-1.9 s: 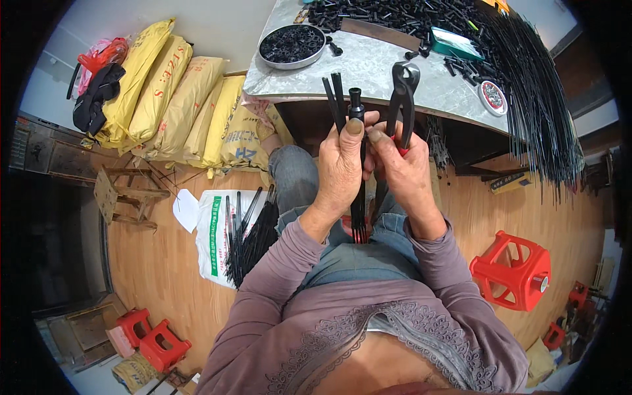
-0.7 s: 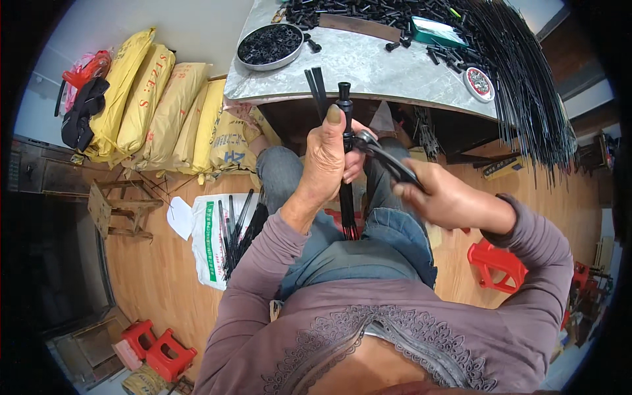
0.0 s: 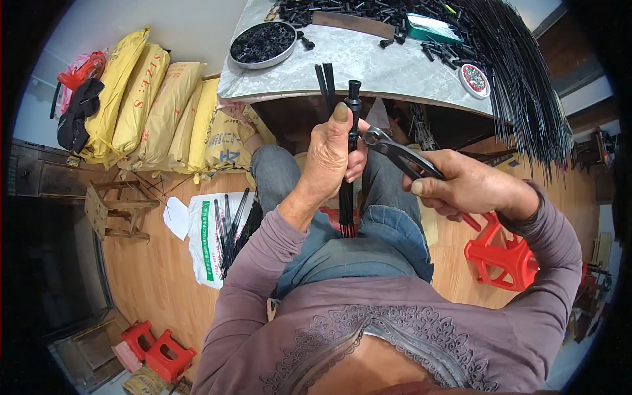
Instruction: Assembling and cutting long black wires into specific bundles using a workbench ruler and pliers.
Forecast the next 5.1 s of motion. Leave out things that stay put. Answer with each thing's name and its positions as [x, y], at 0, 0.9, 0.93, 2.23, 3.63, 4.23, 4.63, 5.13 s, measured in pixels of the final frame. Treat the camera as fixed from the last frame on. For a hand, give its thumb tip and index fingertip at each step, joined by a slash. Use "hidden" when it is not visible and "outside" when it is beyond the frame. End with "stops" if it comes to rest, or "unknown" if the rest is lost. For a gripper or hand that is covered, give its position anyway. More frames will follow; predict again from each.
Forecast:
red-handled pliers: [415, 166] [403, 73] stops
bundle of long black wire ribs: [347, 170] [173, 71] [168, 75] [351, 169] [394, 154] [388, 138] [387, 152] [387, 155]
thin silver tie wire: hidden hidden hidden [355, 107] hidden [419, 93] [402, 103] [401, 103]
right hand: [409, 189]/[412, 192] [365, 115]/[371, 98] [360, 141]/[359, 122] [352, 147]/[358, 141] [446, 90]/[420, 93] [412, 99]/[396, 108] [396, 102]/[386, 105] [381, 116]/[385, 101]

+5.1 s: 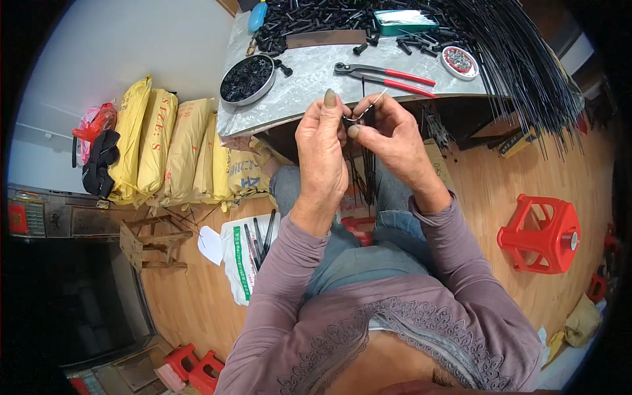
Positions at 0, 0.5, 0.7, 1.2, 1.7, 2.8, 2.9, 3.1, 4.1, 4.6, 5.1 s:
bundle of long black wire ribs: [363, 166] [374, 162] [373, 162] [392, 158] [388, 165] [386, 161] [386, 161] [386, 158] [390, 170] [391, 176] [387, 175]
thin silver tie wire: [366, 112] [388, 100] [391, 100] [421, 91] [405, 106] [400, 107] [400, 107] [407, 101] [418, 118] [425, 108] [421, 108]
left hand: [328, 94]/[342, 111] [364, 121]/[368, 124] [368, 125]/[369, 126] [349, 146]/[348, 138] [369, 132]/[363, 128] [369, 125]/[362, 122] [370, 126]/[362, 122] [363, 130]/[363, 122] [369, 139]/[375, 122] [376, 137]/[378, 128] [374, 138]/[373, 131]
right hand: [352, 129]/[354, 113] [376, 106]/[373, 108] [372, 108]/[370, 105] [414, 96]/[399, 88] [406, 111]/[390, 119] [400, 112]/[383, 114] [399, 112]/[383, 113] [390, 108]/[380, 106] [414, 135]/[394, 130] [426, 112]/[404, 111] [421, 110]/[401, 107]

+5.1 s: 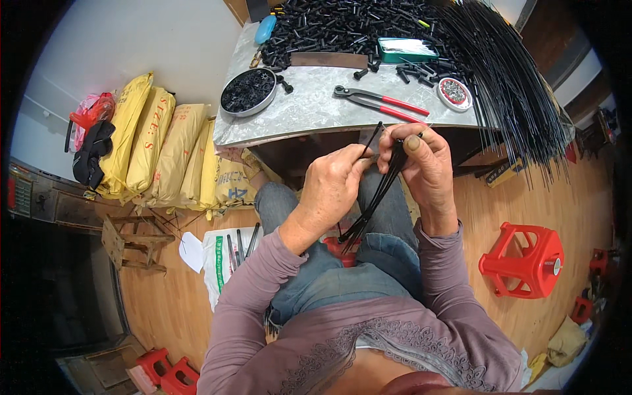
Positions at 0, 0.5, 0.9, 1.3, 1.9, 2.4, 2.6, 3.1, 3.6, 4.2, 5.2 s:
bundle of long black wire ribs: [376, 198] [376, 200] [373, 191] [351, 201] [340, 196] [324, 198] [321, 191] [316, 188] [295, 183] [307, 187] [325, 183]
thin silver tie wire: [415, 137] [414, 138] [411, 133] [359, 142] [343, 137] [334, 151] [333, 145] hidden hidden [302, 141] [315, 136]
small black plastic cap: hidden hidden hidden hidden hidden hidden hidden hidden hidden [285, 142] [307, 134]
left hand: [366, 162]/[366, 155] [367, 164]/[366, 157] [367, 166]/[369, 154] [358, 155]/[358, 149] [319, 141]/[327, 142] [309, 151]/[326, 155] [263, 106]/[267, 106] [274, 94]/[279, 89] [246, 103]/[258, 100] [275, 135]/[291, 135] [298, 126]/[307, 128]
right hand: [414, 139]/[395, 135] [412, 140]/[394, 135] [400, 134]/[394, 127] [366, 145]/[359, 152] [336, 158]/[337, 162] [325, 176]/[321, 169] [325, 169]/[321, 166] [326, 153]/[326, 153] [289, 152]/[285, 156] [302, 167]/[299, 166] [314, 161]/[315, 165]

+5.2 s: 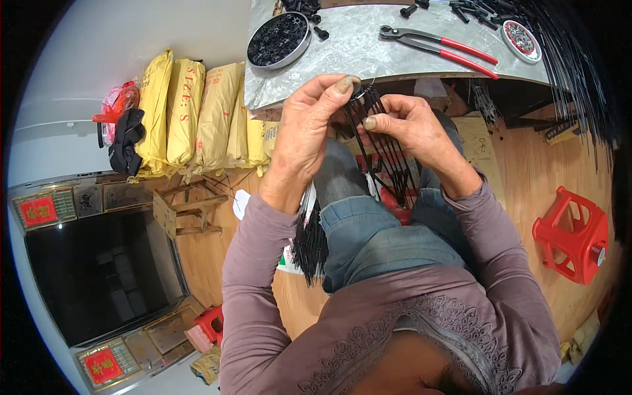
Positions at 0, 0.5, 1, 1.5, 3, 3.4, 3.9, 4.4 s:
bundle of long black wire ribs: [381, 148] [381, 147] [387, 153] [393, 162] [358, 186] [353, 182] [355, 183] [357, 188]
thin silver tie wire: [364, 91] [362, 86] [369, 89] hidden [350, 129] [349, 130] [348, 142] [351, 141]
small black plastic cap: [354, 90] [349, 88] [359, 92] [376, 105] [327, 142] [324, 141] [325, 146] [328, 148]
left hand: [341, 82]/[353, 81] [350, 92]/[348, 75] [361, 98]/[358, 83] [369, 104]/[393, 95] [350, 161]/[359, 149] [314, 147]/[359, 138] [306, 148]/[361, 137] [310, 148]/[351, 152]
right hand: [366, 121]/[367, 125] [371, 112]/[368, 118] [372, 120]/[380, 127] [376, 133]/[394, 137] [353, 150]/[367, 158] [355, 151]/[355, 147] [354, 152]/[349, 140] [356, 158]/[354, 141]

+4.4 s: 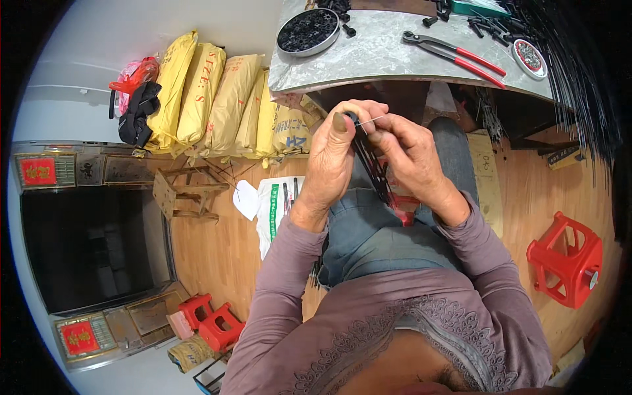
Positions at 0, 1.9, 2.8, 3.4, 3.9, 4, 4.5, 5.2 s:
red-handled pliers: [454, 54] [446, 27] [399, 106] [408, 169] [425, 176] [426, 176] [431, 172] [418, 168]
bundle of long black wire ribs: [370, 164] [331, 159] [349, 180] [363, 179] [370, 174] stops
thin silver tie wire: [369, 120] hidden [339, 116] hidden hidden hidden hidden hidden
small black plastic cap: [350, 119] hidden hidden [345, 122] [368, 126] [365, 126] [366, 129] [365, 122]
left hand: [335, 114]/[369, 129] [289, 108]/[336, 117] [307, 94]/[357, 110] [309, 99]/[368, 115] [341, 96]/[391, 122] [341, 97]/[390, 121] [339, 100]/[390, 128] [339, 93]/[386, 131]
right hand: [371, 139]/[370, 124] [482, 56]/[477, 55] [442, 115]/[434, 107] [425, 178]/[422, 179] [444, 198]/[442, 198] [447, 209]/[444, 198] [451, 210]/[447, 197] [427, 186]/[420, 194]

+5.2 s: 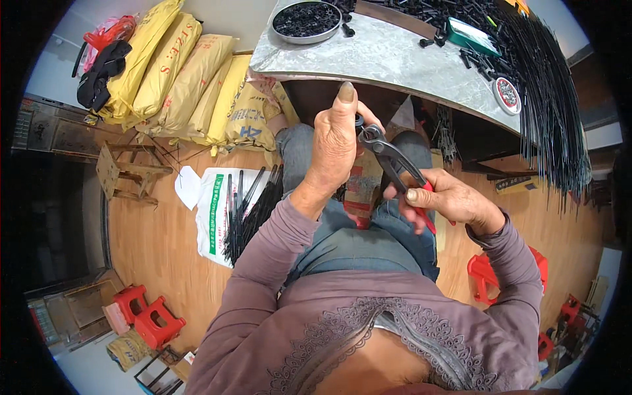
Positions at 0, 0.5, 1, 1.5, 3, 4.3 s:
red-handled pliers: [402, 173] [393, 175] [406, 148] hidden [342, 91] [516, 87]
bundle of long black wire ribs: [351, 173] [347, 173] [355, 167] [366, 164] [332, 177] [358, 164]
small black plastic cap: [357, 120] [356, 122] [340, 118] [353, 115] [322, 124] [339, 112]
left hand: [342, 86]/[372, 134] [343, 85]/[371, 135] [324, 82]/[361, 122] [337, 81]/[369, 122] [323, 125]/[325, 96] [325, 101]/[358, 105]
right hand: [406, 192]/[393, 199] [394, 188]/[390, 213] [421, 149]/[424, 139] [506, 88]/[507, 86] [334, 93]/[336, 92] [511, 90]/[517, 90]

